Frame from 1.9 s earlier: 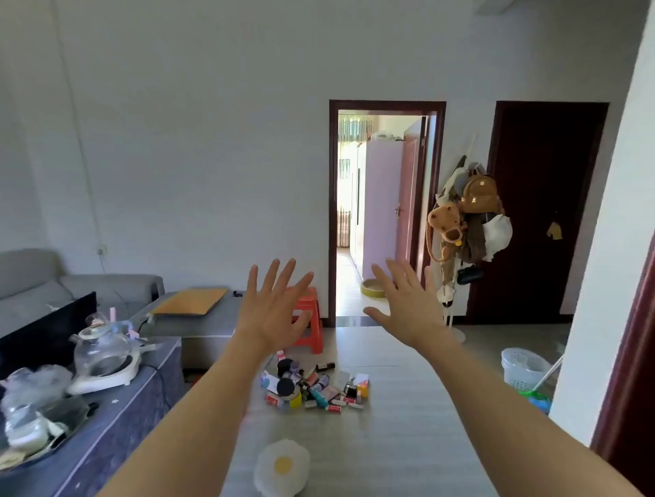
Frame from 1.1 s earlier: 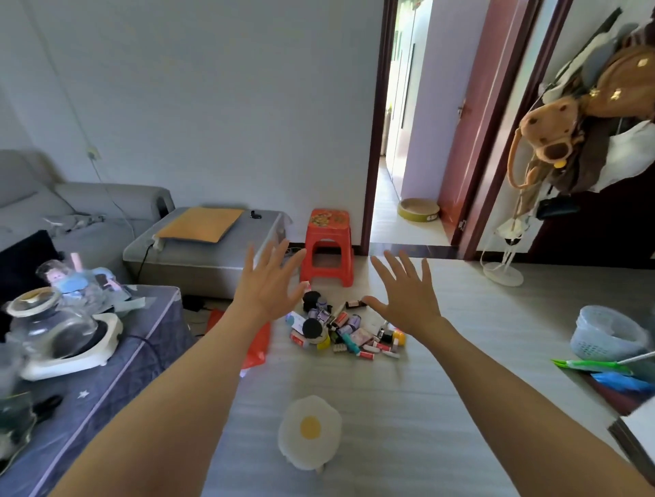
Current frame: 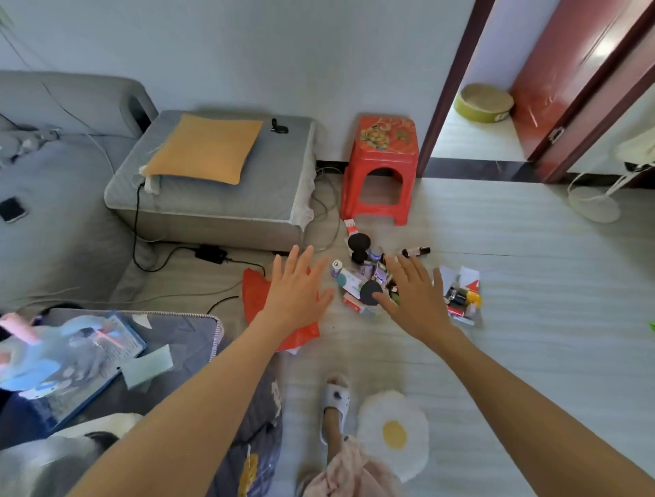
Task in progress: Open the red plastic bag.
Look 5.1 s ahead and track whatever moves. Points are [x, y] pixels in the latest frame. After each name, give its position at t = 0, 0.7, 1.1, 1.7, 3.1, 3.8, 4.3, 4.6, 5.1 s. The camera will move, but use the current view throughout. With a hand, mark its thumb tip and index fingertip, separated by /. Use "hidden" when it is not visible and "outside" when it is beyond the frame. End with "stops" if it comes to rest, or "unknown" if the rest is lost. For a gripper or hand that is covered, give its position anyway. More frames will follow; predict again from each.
red plastic bag: [274, 313] [274, 313] [274, 313] [274, 313] [274, 313] [274, 313] [278, 315] [303, 297] [320, 301]
left hand: [331, 283]/[327, 249] [373, 180]/[370, 163] [396, 187]/[394, 176] [386, 246]/[377, 242] [349, 287]/[346, 269] [314, 278]/[312, 265] [307, 285]/[303, 272] [319, 275]/[321, 266] [321, 285]/[323, 281]
right hand: [375, 288]/[388, 250] [405, 196]/[416, 176] [423, 194]/[433, 179] [400, 243]/[401, 235] [365, 291]/[362, 272] [335, 271]/[328, 255] [334, 284]/[327, 269] [333, 273]/[325, 254] [346, 282]/[341, 274]

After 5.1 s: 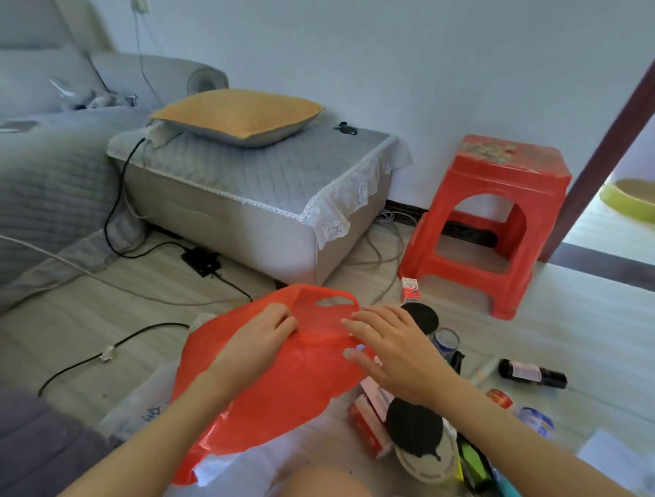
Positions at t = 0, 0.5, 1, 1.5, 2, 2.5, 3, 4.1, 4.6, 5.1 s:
red plastic bag: [271, 379] [279, 405] [301, 384] [377, 397] [340, 400] [333, 400] [335, 387] [334, 401] [359, 396] [351, 391]
left hand: [285, 336]/[293, 328] [272, 345]/[268, 347] [257, 346]/[273, 339] [337, 298]/[333, 290] [330, 298]/[336, 304] [315, 284]/[316, 295] [331, 298]/[326, 289] [329, 309]/[325, 307] [343, 288]/[349, 276] [336, 294]/[334, 308]
right hand: [344, 347]/[342, 326] [311, 324]/[297, 298] [330, 302]/[328, 304] [351, 297]/[347, 303] [368, 298]/[368, 298] [355, 316]/[356, 315] [389, 279]/[385, 283] [396, 305]/[398, 294] [376, 284]/[376, 294] [378, 319]/[378, 302]

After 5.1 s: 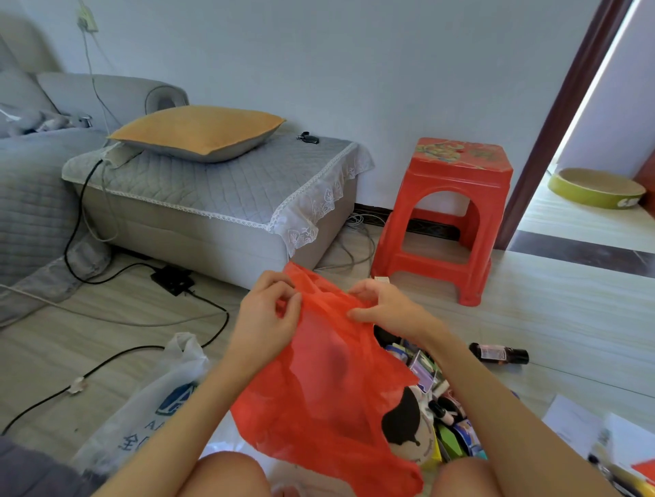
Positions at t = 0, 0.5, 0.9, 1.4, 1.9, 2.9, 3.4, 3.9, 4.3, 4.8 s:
red plastic bag: [322, 384] [295, 391] [286, 367] [278, 365] [325, 399] [308, 395] [333, 395] [350, 398] [325, 384] [318, 395]
left hand: [300, 294]/[299, 308] [260, 281]/[269, 287] [235, 277]/[244, 282] [242, 294]/[251, 300] [234, 292]/[241, 286] [242, 289]/[247, 291] [261, 300]/[269, 310] [299, 301]/[308, 303] [266, 300]/[279, 300] [255, 300]/[249, 285]
right hand: [342, 314]/[342, 299] [349, 279]/[345, 277] [324, 316]/[334, 276] [354, 284]/[350, 268] [358, 285]/[361, 288] [297, 325]/[325, 288] [368, 285]/[369, 295] [333, 304]/[342, 294] [400, 311]/[395, 314] [388, 308]/[385, 312]

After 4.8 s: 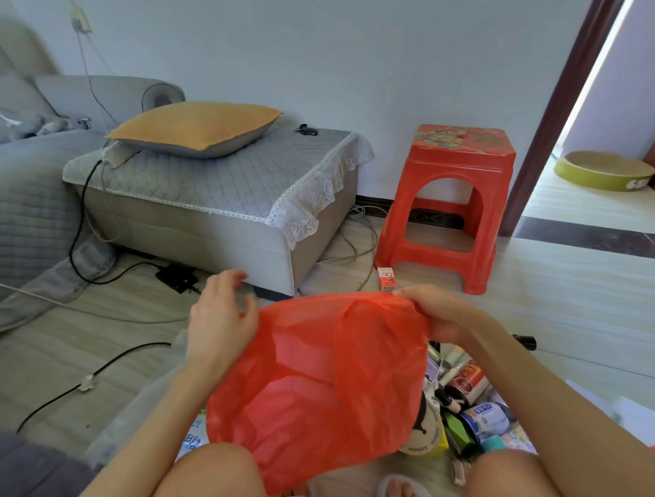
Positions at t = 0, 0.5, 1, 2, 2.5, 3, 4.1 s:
red plastic bag: [319, 384] [328, 386] [315, 364] [314, 387] [327, 363] [341, 370] [311, 364]
left hand: [253, 292]/[247, 277] [294, 297]/[302, 300] [244, 292]/[258, 287] [292, 290]/[291, 309] [263, 270]/[262, 299] [307, 277]/[289, 253] [232, 292]/[240, 288]
right hand: [389, 296]/[386, 300] [364, 301]/[359, 291] [363, 297]/[356, 292] [366, 287]/[365, 275] [329, 317]/[323, 257] [355, 266]/[358, 269] [384, 278]/[381, 279]

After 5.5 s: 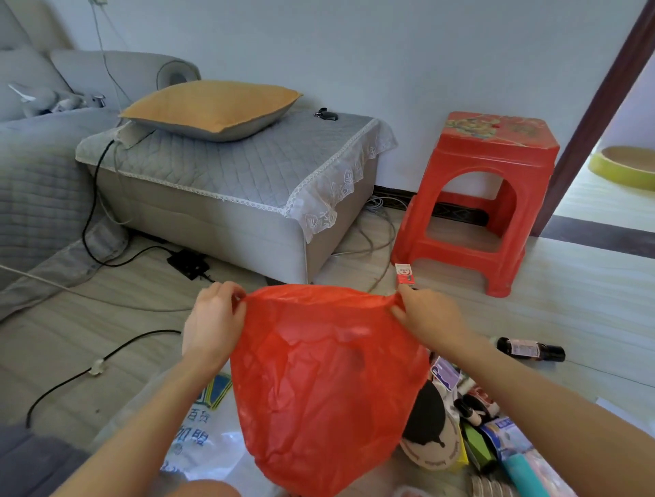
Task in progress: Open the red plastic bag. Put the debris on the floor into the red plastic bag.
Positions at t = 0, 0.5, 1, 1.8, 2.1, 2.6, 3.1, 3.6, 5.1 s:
red plastic bag: [322, 379] [291, 333] [301, 337] [305, 327] stops
red drink can: hidden [371, 413] [371, 413] [371, 413] [371, 413] [374, 422] [361, 415] [281, 375] [298, 349]
white and teal mask box: hidden [377, 363] [377, 363] [377, 363] [380, 363] [380, 368] [393, 351] [340, 354] [322, 338]
left hand: [241, 297]/[243, 294] [231, 318]/[231, 313] [266, 318]/[257, 307] [327, 380]/[334, 365] [349, 430]/[359, 387] [349, 433]/[361, 408] [359, 425]/[348, 413] [279, 375]/[277, 389] [356, 413]/[355, 387]
right hand: [390, 298]/[402, 297] [337, 298]/[341, 287] [339, 294]/[342, 295] [396, 366]/[401, 356] [389, 370]/[404, 368] [385, 381]/[403, 357] [399, 354]/[416, 332] [358, 346]/[362, 349] [417, 393]/[421, 385]

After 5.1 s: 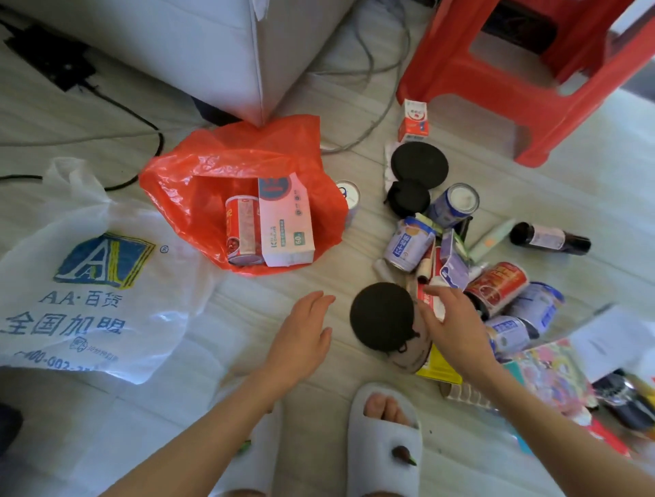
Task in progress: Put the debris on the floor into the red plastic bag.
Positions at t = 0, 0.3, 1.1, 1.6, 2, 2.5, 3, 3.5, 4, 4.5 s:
red plastic bag: [246, 193] [246, 193] [246, 193] [246, 193] [246, 193] [246, 193] [246, 193] [235, 186] [200, 145] [182, 146]
black disc with round paper lid: [387, 320] [393, 317] [409, 316] [350, 300] [218, 237] [193, 197] [178, 186] [134, 159] stops
small yellow box: [438, 364] [438, 364] [454, 356] [402, 333] [290, 230] [249, 193] [250, 177] [224, 156] stops
left hand: [330, 321]/[333, 285] [369, 319]/[385, 270] [385, 305]/[386, 296] [329, 288]/[324, 279] [200, 236]/[184, 231] [218, 237]/[212, 230] [215, 237]/[219, 245] [191, 231]/[195, 232] [127, 162]/[117, 152] [77, 163]/[78, 170]
right hand: [418, 301]/[423, 289] [425, 329]/[434, 323] [422, 324]/[419, 314] [388, 329]/[414, 287] [314, 220]/[308, 236] [288, 189]/[282, 191] [291, 193]/[284, 192] [324, 227]/[320, 234] [339, 150]/[332, 170] [374, 131]/[367, 157]

